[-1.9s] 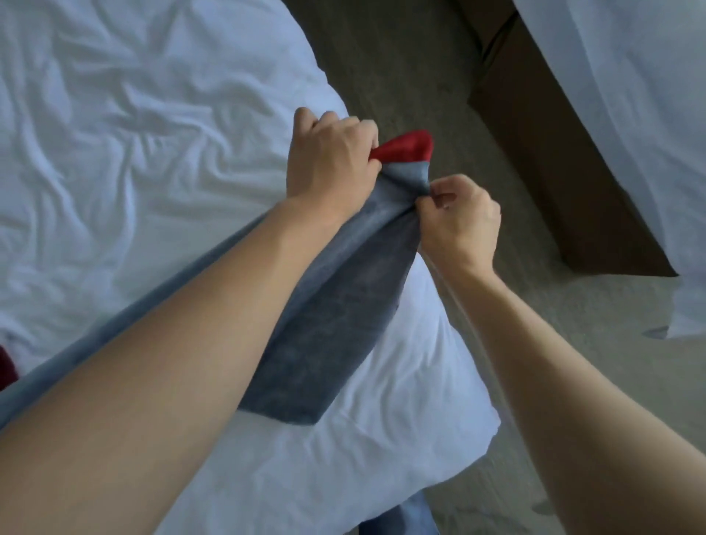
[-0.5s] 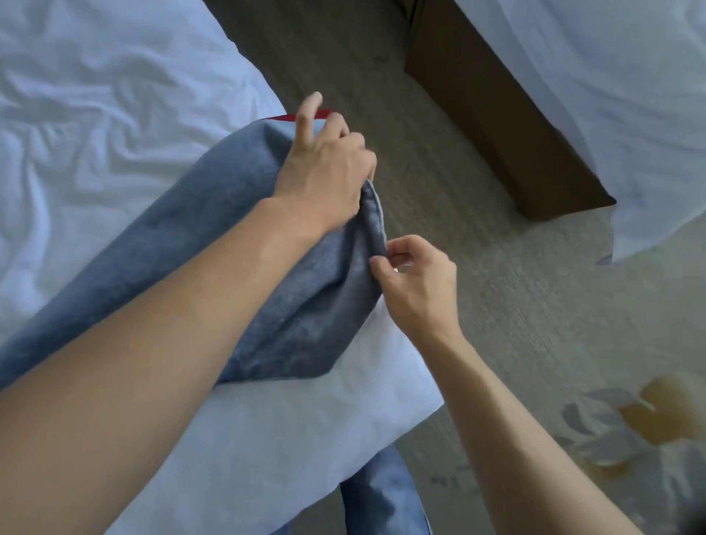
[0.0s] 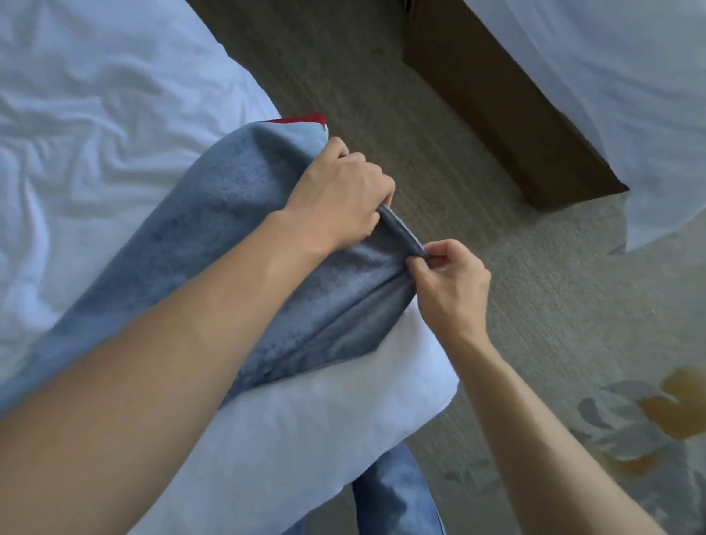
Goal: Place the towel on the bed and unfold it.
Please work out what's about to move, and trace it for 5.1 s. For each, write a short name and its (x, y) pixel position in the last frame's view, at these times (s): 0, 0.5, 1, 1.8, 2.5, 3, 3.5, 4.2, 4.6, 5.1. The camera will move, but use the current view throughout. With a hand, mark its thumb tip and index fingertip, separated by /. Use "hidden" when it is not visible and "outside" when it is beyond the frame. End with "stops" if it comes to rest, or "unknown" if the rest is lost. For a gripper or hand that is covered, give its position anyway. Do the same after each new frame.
blue-gray towel with red stripe: (226, 232) (258, 226) (247, 310) (66, 424) (48, 395) (34, 398) (19, 398) outside outside outside
left hand: (381, 202)/(382, 203) (423, 176)/(428, 180) (344, 181)/(353, 148) (169, 279)/(165, 273) (125, 245)/(114, 247) (115, 252)/(118, 271) (100, 261)/(82, 271) (34, 255)/(35, 248) outside outside
right hand: (417, 255)/(417, 252) (442, 246)/(447, 244) (418, 221)/(431, 197) (222, 269)/(216, 251) (175, 198)/(182, 194) (129, 216)/(159, 224) (158, 172)/(172, 170) (73, 212)/(80, 210) (31, 202)/(43, 195) (10, 177)/(24, 168)

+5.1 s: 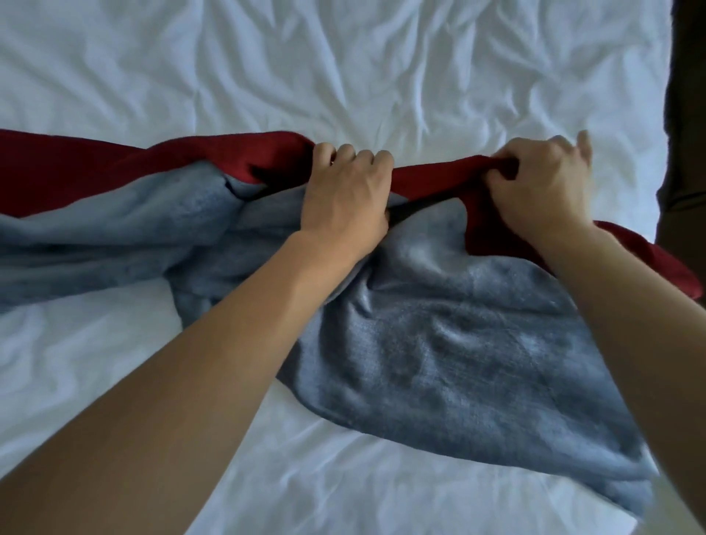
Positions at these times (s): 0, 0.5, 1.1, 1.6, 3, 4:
blue-gray towel with red stripe: (281, 232) (360, 246) (247, 256) (211, 235) (211, 221) (207, 226)
left hand: (380, 197)/(378, 180) (349, 252)/(351, 204) (231, 333)/(230, 309) (156, 293)/(157, 258) (91, 239)/(108, 238) (167, 276)/(178, 236)
right hand: (498, 163)/(497, 157) (478, 188)/(491, 139) (249, 382)/(255, 360) (321, 354)/(324, 355) (272, 297)/(278, 288) (246, 302)/(250, 260)

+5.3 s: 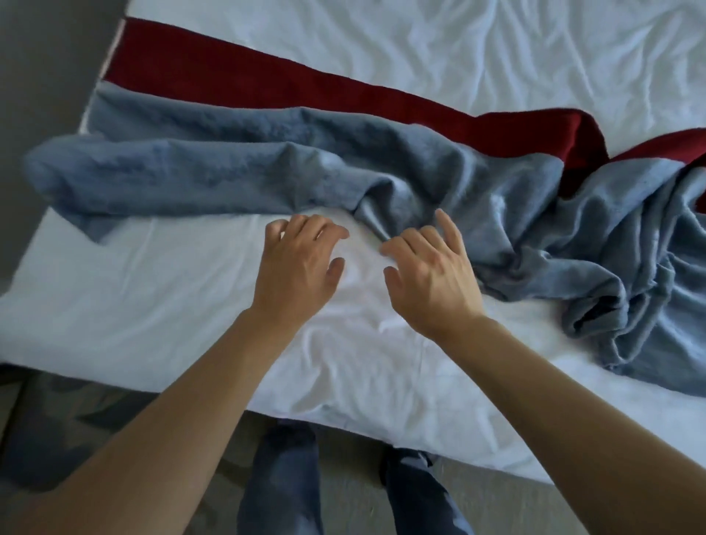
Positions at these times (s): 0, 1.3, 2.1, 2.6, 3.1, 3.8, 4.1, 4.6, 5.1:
blue-gray towel with red stripe: (425, 182) (373, 171) (412, 211) (538, 244) (580, 254) (657, 281) (647, 265) (498, 217) (407, 192)
left hand: (338, 259)/(342, 234) (297, 203)/(306, 195) (289, 267)/(292, 264) (582, 333)/(623, 298) (553, 325)/(560, 327) outside outside (479, 318)/(487, 294) (350, 261)/(354, 261)
right hand: (400, 262)/(392, 250) (356, 221)/(361, 223) (354, 285)/(346, 278) (638, 379)/(682, 353) (675, 411)/(669, 408) outside outside (507, 314)/(503, 290) (391, 259)/(388, 269)

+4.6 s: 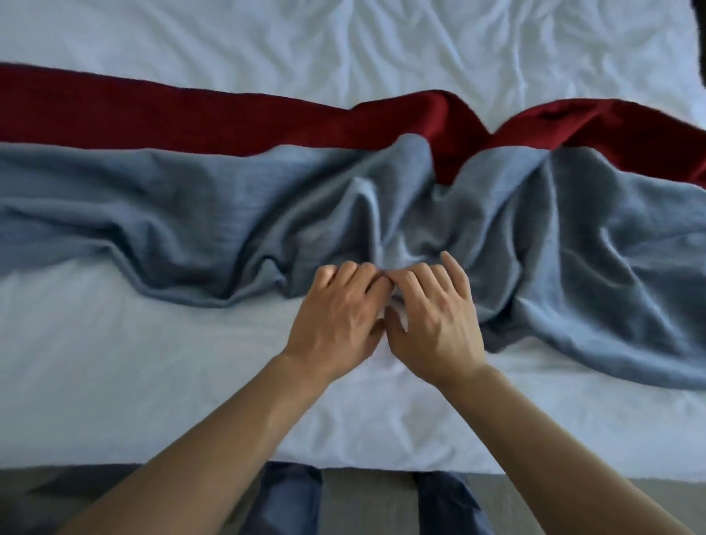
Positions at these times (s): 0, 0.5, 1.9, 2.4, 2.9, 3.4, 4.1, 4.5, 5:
blue-gray towel with red stripe: (375, 210) (283, 200) (62, 193) outside (71, 191) (124, 206) (200, 196) (179, 198) (196, 198)
left hand: (378, 317)/(381, 292) (239, 282)/(244, 280) outside outside outside (55, 298)/(62, 285) (102, 258)/(107, 256) (87, 265)/(89, 278) (98, 233)/(115, 231)
right hand: (402, 309)/(395, 285) (282, 272)/(280, 283) outside/(4, 252) outside outside (167, 313)/(160, 301) (186, 279)/(192, 267) (184, 277)/(186, 284) (185, 269)/(200, 261)

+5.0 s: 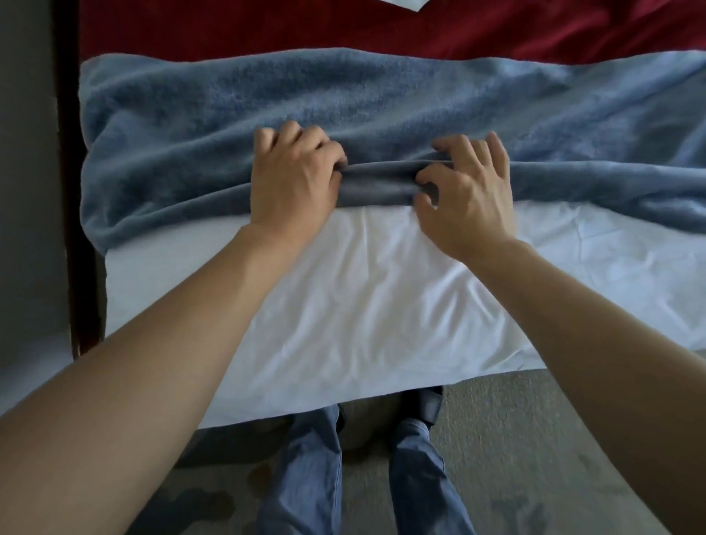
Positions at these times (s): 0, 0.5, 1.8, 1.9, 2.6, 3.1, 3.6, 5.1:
blue-gray towel with red stripe: (441, 105) (448, 97) (458, 86) (459, 88) (486, 124) (484, 158) (389, 156) (252, 171)
left hand: (331, 161)/(337, 160) (380, 180)/(368, 169) (393, 126)/(387, 131) (390, 126)/(384, 134) (397, 246)/(397, 242) (380, 265)/(373, 266) (269, 261)/(281, 265) (85, 310)/(86, 305)
right hand: (425, 188)/(427, 182) (435, 159)/(429, 167) (461, 151)/(463, 137) (469, 146)/(468, 143) (502, 229)/(479, 228) (459, 264)/(453, 270) (399, 258)/(398, 264) (213, 277)/(198, 277)

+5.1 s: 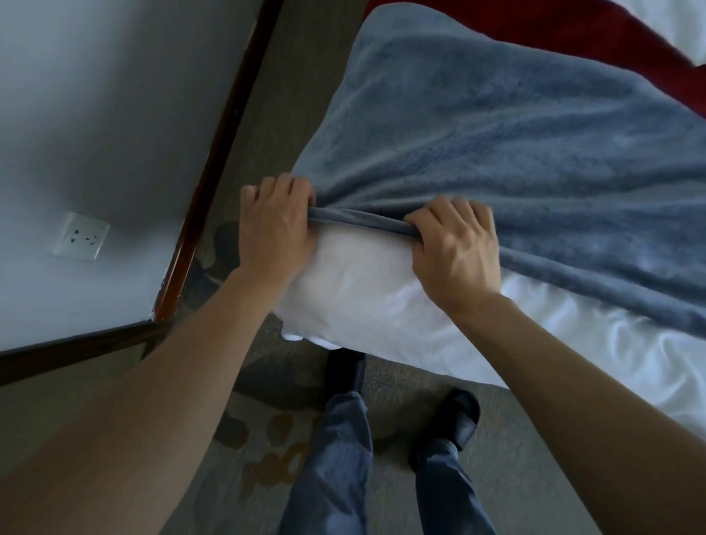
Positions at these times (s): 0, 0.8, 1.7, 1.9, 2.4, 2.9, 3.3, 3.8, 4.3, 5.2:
blue-gray towel with red stripe: (541, 149) outside outside outside outside outside outside outside outside outside
left hand: (302, 210)/(307, 206) (691, 332)/outside outside outside outside outside outside outside outside outside
right hand: (436, 226)/(418, 222) outside outside outside outside outside outside outside outside outside

